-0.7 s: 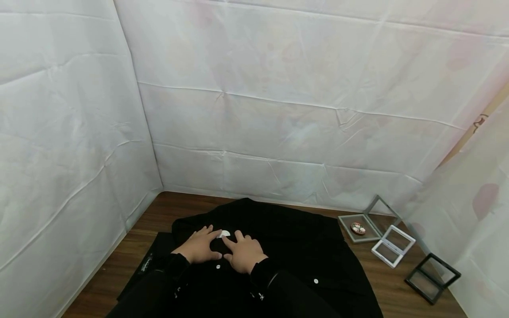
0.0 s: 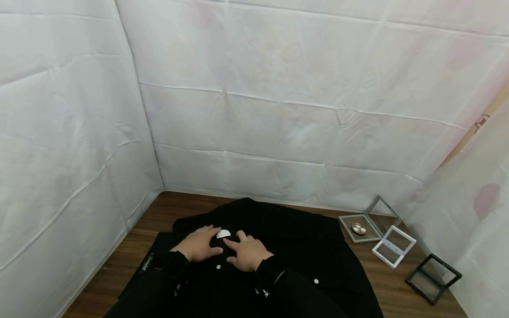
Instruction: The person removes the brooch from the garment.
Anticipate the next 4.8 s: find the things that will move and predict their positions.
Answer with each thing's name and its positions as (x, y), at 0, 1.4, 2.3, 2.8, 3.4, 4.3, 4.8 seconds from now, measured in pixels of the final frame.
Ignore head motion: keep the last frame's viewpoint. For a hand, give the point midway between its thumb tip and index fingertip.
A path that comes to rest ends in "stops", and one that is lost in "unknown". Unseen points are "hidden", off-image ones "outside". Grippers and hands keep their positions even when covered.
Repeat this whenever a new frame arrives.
red and yellow round brooch with white back: (224, 234) (224, 233) (215, 233) (215, 230) (221, 225) (246, 236) (261, 245)
left hand: (219, 241) (217, 234) (209, 233) (209, 229) (214, 224) (238, 239) (252, 250)
right hand: (222, 252) (222, 252) (222, 253) (222, 253) (224, 249) (250, 244) (261, 248)

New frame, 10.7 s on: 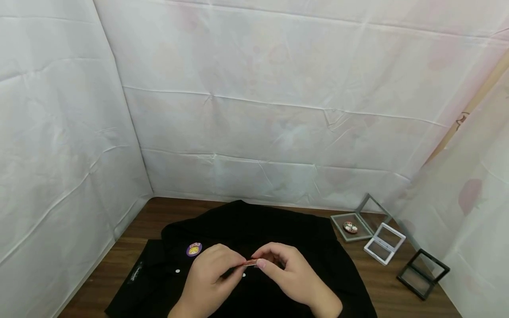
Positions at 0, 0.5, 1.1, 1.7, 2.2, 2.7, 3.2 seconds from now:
red and yellow round brooch with white back: (251, 263) (262, 273) (261, 277) (293, 263) (342, 241) (371, 241) (376, 245)
left hand: (246, 267) (251, 275) (249, 276) (226, 289) (218, 298) stops
right hand: (255, 263) (255, 277) (255, 282) (289, 268) (340, 244) (372, 247) (381, 253)

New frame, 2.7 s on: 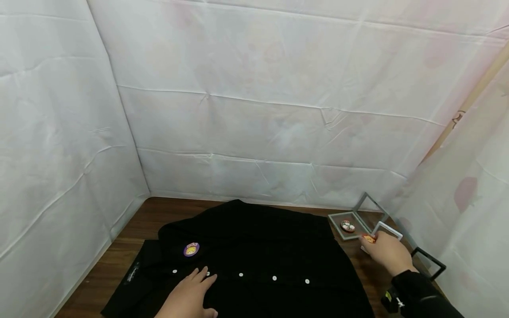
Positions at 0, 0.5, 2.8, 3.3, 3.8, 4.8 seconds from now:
red and yellow round brooch with white back: (368, 239) (373, 244) (376, 247) (379, 250) stops
left hand: (214, 300) (214, 301) (214, 301) (209, 296) (196, 277) (197, 254)
right hand: (369, 246) (378, 252) (379, 256) (342, 240) (280, 253) (206, 265)

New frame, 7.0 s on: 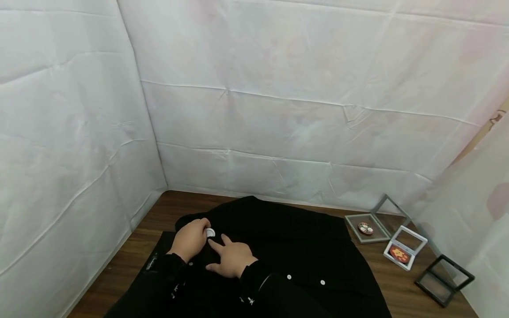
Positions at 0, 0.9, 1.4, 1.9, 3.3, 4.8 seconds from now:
left hand: (205, 232) (205, 246) (205, 246) (206, 246) (205, 245) (196, 231)

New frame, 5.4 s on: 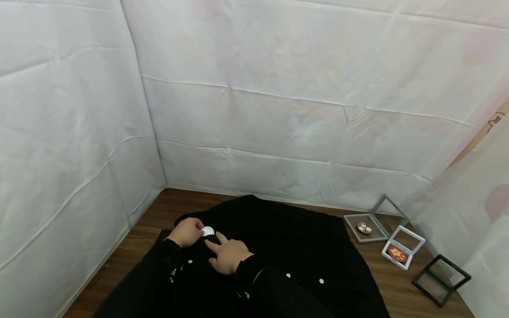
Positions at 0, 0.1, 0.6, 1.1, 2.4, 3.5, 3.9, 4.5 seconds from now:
purple and yellow round brooch with white back: (207, 231) (207, 232) (203, 232) (196, 232) (241, 223) (266, 244) (267, 245) (271, 248)
left hand: (199, 234) (200, 234) (195, 234) (189, 234) (235, 226) (258, 250) (259, 249) (263, 253)
right hand: (204, 254) (204, 254) (204, 254) (204, 254) (248, 233) (272, 247) (272, 249) (270, 251)

